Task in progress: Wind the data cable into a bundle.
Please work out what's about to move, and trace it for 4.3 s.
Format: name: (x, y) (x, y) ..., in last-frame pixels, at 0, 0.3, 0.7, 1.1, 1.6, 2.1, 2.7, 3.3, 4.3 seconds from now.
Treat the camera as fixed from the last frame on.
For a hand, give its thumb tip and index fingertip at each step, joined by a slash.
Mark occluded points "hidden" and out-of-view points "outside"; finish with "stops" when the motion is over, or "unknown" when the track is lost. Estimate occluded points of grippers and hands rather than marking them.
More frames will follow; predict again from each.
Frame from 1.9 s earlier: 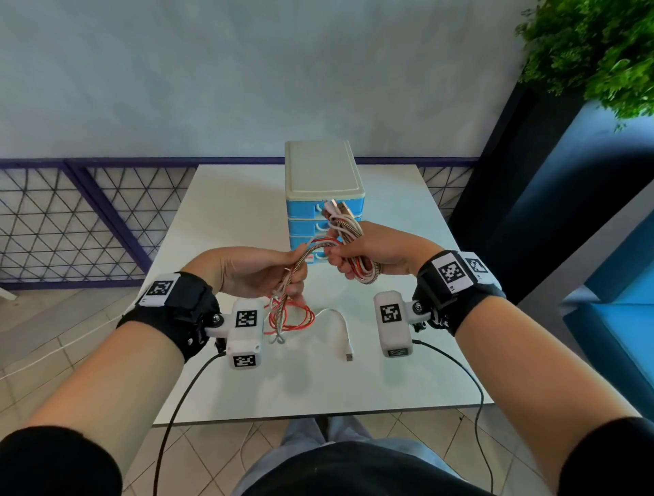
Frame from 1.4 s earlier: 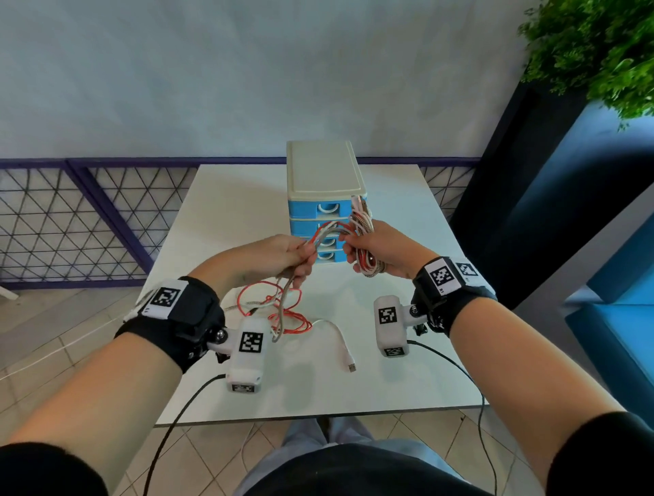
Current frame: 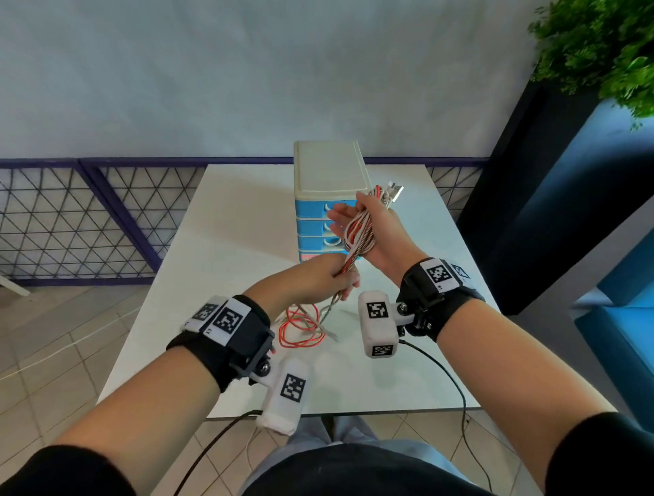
bundle of red and white data cables: (358, 235) (376, 232) (389, 223) (391, 218) (392, 216) (369, 232) (377, 225) (376, 231) (368, 240)
left hand: (358, 275)/(354, 289) (328, 296)/(327, 301) (307, 300)/(306, 306) (281, 302)/(285, 305) (247, 280)/(267, 267) (327, 252)/(311, 222) (350, 242)/(340, 282) (314, 240)/(310, 251) (308, 228)/(309, 258)
right hand: (356, 194)/(352, 207) (378, 177)/(385, 197) (400, 168)/(405, 187) (398, 158)/(404, 173) (403, 155)/(406, 172) (372, 178)/(376, 199) (386, 171)/(386, 192) (357, 199)/(358, 212) (350, 230)/(346, 230)

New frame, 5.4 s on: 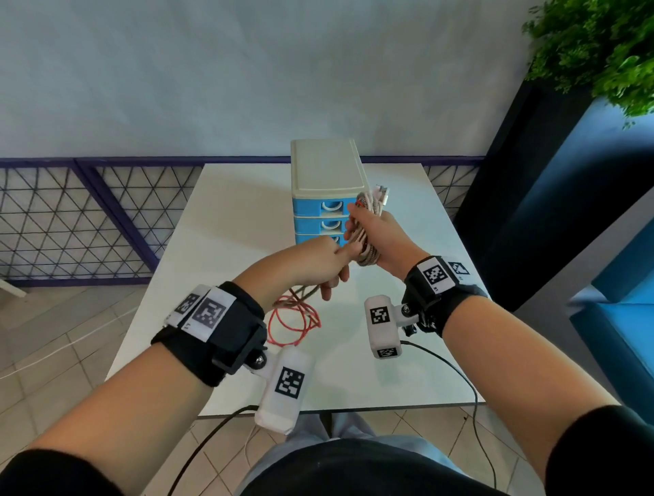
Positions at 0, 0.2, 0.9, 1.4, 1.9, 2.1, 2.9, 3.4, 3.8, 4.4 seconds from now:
bundle of red and white data cables: (366, 233) (364, 232) (379, 232) (380, 229) (354, 256) (354, 258) (359, 259) (353, 252) (357, 244) (393, 208)
left hand: (359, 243)/(343, 278) (360, 263)/(348, 295) (333, 273)/(315, 298) (313, 261)/(308, 281) (328, 233)/(319, 242) (331, 242)/(327, 240) (308, 253)/(307, 274) (349, 238)/(349, 224) (356, 248)/(354, 246) (337, 291)/(341, 318)
right hand: (346, 207)/(347, 223) (355, 199)/(351, 209) (376, 196)/(382, 206) (359, 206)/(365, 213) (330, 240)/(316, 250) (329, 260)/(329, 257) (338, 255)/(340, 258) (339, 209)/(318, 231) (336, 223)/(332, 231) (378, 190)/(379, 196)

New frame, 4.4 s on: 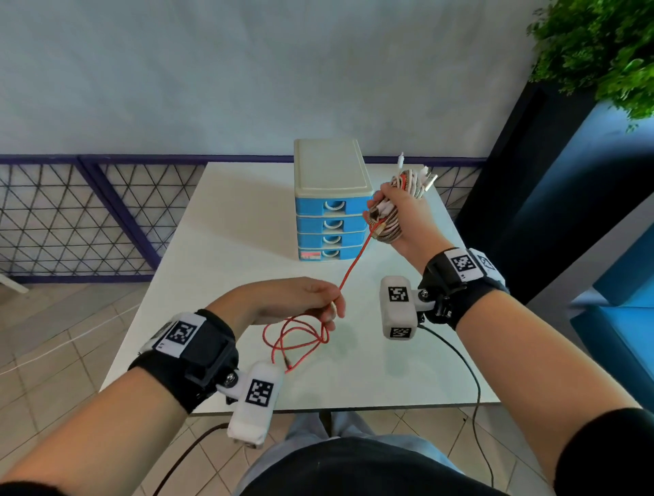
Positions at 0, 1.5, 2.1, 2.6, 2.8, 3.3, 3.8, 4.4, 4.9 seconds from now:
bundle of red and white data cables: (396, 208) (424, 213) (340, 249) (362, 249) (367, 251) (388, 244) (369, 247) (373, 247) (366, 250)
left hand: (339, 290)/(342, 317) (251, 303)/(251, 314) (323, 253)/(318, 253) (277, 242)/(288, 263) (260, 247)/(272, 263) (234, 291)/(235, 304) (325, 248)/(334, 254) (309, 226)/(322, 258) (370, 232)/(370, 246)
right hand: (381, 190)/(382, 196) (408, 207)/(408, 208) (312, 248)/(324, 247) (347, 242)/(346, 241) (354, 240)/(353, 240) (380, 229)/(380, 233) (344, 234)/(348, 232) (354, 241)/(355, 243) (364, 200)/(329, 237)

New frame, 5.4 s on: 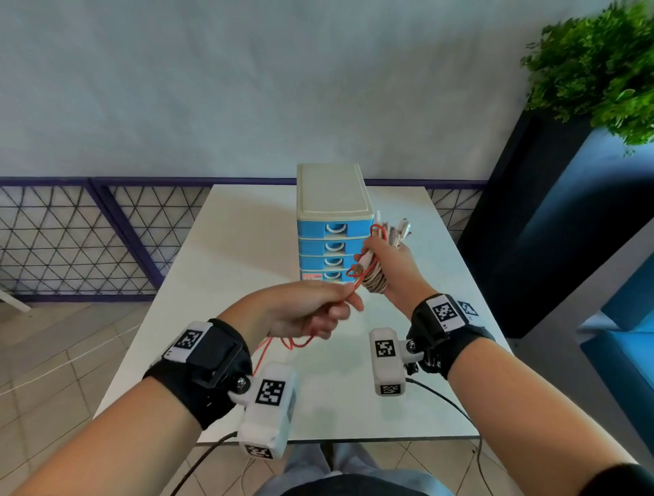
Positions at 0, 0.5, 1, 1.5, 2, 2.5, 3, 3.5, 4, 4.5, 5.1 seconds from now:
bundle of red and white data cables: (377, 259) (370, 265) (377, 277) (369, 285) (389, 258) (377, 271) (385, 279) (370, 282) (402, 252) (363, 282) (361, 282)
left hand: (355, 284)/(359, 307) (337, 265)/(328, 271) (316, 251)/(328, 256) (370, 278)/(373, 283) (352, 294)/(354, 311) (332, 281)/(320, 281) (310, 258)/(316, 269) (370, 272)/(375, 282) (342, 341)/(337, 361) (334, 263)/(330, 275) (343, 269)/(347, 267)
right hand: (364, 245)/(364, 250) (350, 259)/(343, 263) (354, 263)/(359, 269) (350, 248)/(329, 270) (378, 237)/(376, 243) (357, 257)/(352, 264) (363, 263)/(364, 269) (353, 245)/(329, 258) (388, 236)/(387, 240) (341, 278)/(337, 275) (339, 260)/(329, 258)

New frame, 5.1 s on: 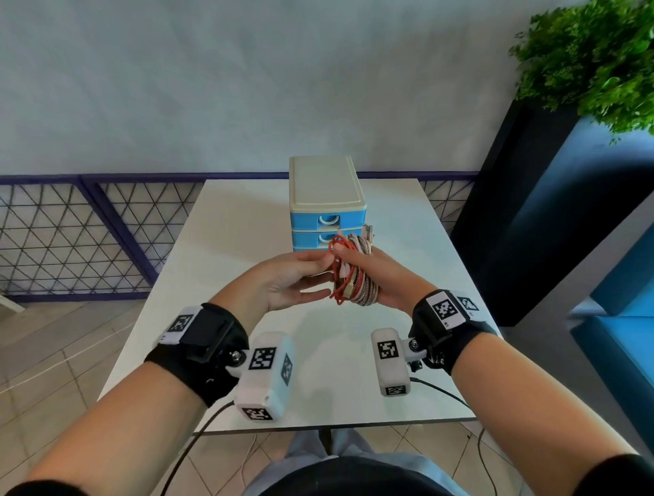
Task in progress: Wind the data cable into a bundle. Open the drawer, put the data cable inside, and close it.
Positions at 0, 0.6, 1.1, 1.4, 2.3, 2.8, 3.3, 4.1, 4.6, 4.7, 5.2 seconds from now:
bundle of red and white data cables: (354, 270) (350, 273) (346, 298) (329, 283) (330, 249) (325, 234) (339, 237) (326, 226) stops
blue plastic drawer with white handle: (328, 220) (328, 220) (328, 220) (328, 220) (328, 220) (327, 217) (328, 230) (325, 245) stops
left hand: (335, 258)/(339, 256) (317, 278)/(317, 235) (330, 275)/(337, 265) (309, 282)/(317, 262) (328, 217)/(321, 212) (303, 204)/(310, 207) (310, 233)/(310, 206) (298, 207)/(312, 206) (313, 223)/(318, 219) (314, 222)/(317, 221) (313, 218)/(312, 224)
right hand: (332, 249)/(321, 248) (338, 281)/(333, 281) (323, 295)/(310, 300) (310, 290)/(324, 261) (341, 253)/(340, 242) (330, 243)/(329, 224) (351, 255)/(343, 246) (348, 234)/(345, 220) (315, 238)/(346, 224) (314, 231)/(341, 218) (330, 237)/(335, 223)

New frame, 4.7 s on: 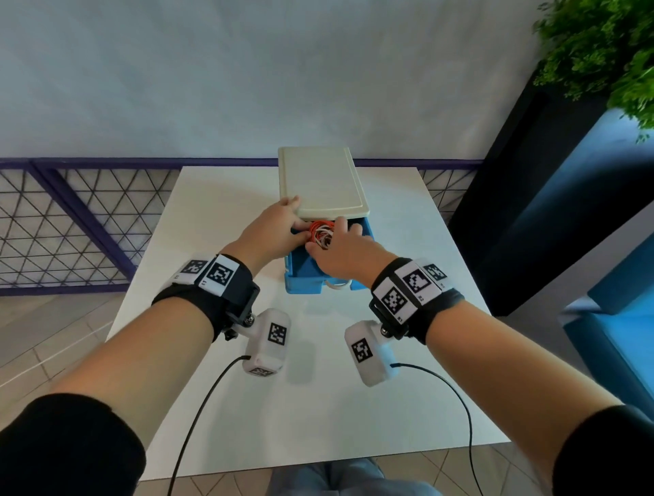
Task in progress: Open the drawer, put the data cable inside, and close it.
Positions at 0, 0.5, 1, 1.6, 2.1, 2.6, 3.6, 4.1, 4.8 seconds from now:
blue plastic drawer with white handle: (324, 262) (324, 262) (324, 262) (324, 262) (324, 262) (323, 264) (324, 257) (324, 243) (326, 227)
left hand: (310, 233)/(313, 230) (308, 228)/(307, 234) (312, 235)/(309, 226) (319, 290)/(315, 230) (322, 290)/(320, 225) (319, 288)/(312, 212) (322, 272)/(317, 225) (318, 248)/(301, 224) (304, 218)/(302, 221)
right hand: (310, 245)/(340, 227) (328, 248)/(333, 230) (333, 238)/(328, 232) (319, 241)/(340, 229) (347, 260)/(341, 244) (343, 251)/(342, 245) (333, 235)/(332, 227) (343, 227)/(326, 228) (348, 223)/(334, 213)

